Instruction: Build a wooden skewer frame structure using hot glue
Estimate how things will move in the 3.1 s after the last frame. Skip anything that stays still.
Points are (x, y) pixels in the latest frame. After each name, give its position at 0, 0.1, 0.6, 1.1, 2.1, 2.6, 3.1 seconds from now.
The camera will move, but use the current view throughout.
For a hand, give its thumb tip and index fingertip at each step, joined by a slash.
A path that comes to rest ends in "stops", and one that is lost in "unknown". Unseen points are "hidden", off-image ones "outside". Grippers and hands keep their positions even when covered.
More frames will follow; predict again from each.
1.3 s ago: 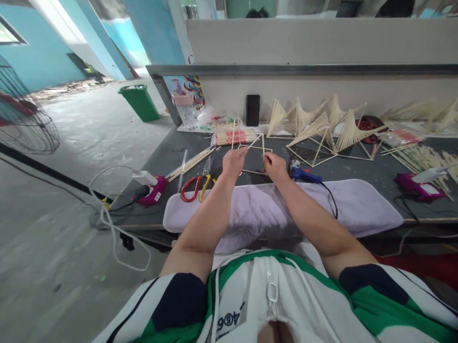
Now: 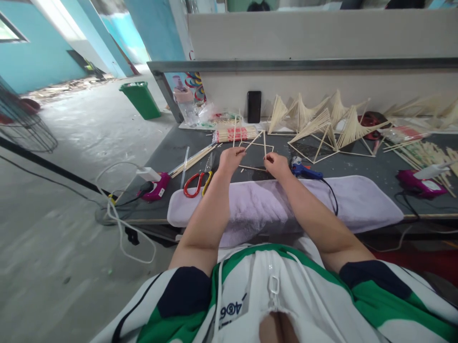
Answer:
left hand: (245, 153)/(247, 150) (241, 153)/(243, 150) (236, 162)/(237, 160) (235, 164)/(236, 163) (235, 163)/(236, 162) (227, 160)/(230, 156) (226, 163)/(230, 158)
right hand: (266, 161)/(263, 161) (266, 163)/(263, 160) (268, 167)/(266, 167) (267, 168)/(266, 170) (266, 170)/(264, 171) stops

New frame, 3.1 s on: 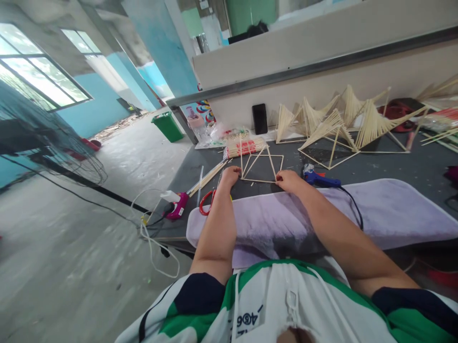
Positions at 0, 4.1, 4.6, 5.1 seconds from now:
left hand: (238, 176)/(242, 171) (244, 173)/(241, 171) (246, 185)/(246, 184) (243, 166)/(244, 169)
right hand: (278, 183)/(276, 182) (283, 170)/(283, 150) (281, 169)/(283, 150) unknown

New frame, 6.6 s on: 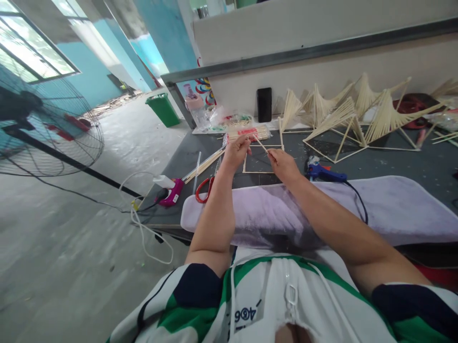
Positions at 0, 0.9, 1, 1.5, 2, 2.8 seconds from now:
blue hot glue gun: (326, 172) (326, 172) (326, 172) (326, 172) (322, 171) (308, 164)
right hand: (269, 155)/(263, 153) (268, 155)/(263, 154) (268, 155)/(263, 154) (268, 157)/(264, 153) (330, 179)/(327, 163) (303, 172)/(307, 169)

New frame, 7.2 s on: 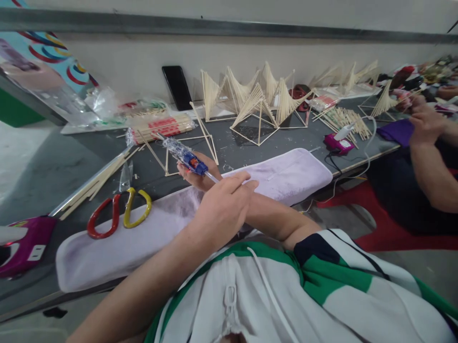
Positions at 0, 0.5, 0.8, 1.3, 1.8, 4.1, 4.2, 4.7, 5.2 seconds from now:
blue hot glue gun: hidden hidden (190, 161) (198, 164) (197, 163) (198, 163) (197, 164) (198, 164) (195, 169)
left hand: (249, 196)/(264, 183) (196, 191)/(206, 161) (162, 157)/(157, 117) (61, 162)/(74, 158) (122, 156)/(135, 157) (154, 145)/(161, 156) (154, 146)/(161, 157) (161, 151)/(167, 158) (164, 154)/(167, 152)

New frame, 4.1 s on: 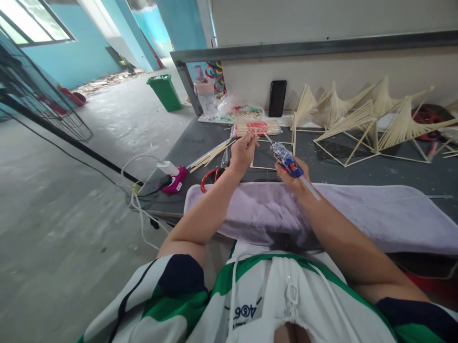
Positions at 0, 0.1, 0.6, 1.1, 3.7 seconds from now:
blue hot glue gun: (288, 161) (287, 162) (288, 161) (281, 166) (280, 148)
right hand: (275, 166)/(278, 166) (276, 166)/(278, 166) (276, 166)/(279, 168) (270, 171)/(276, 171) (266, 151)/(270, 159)

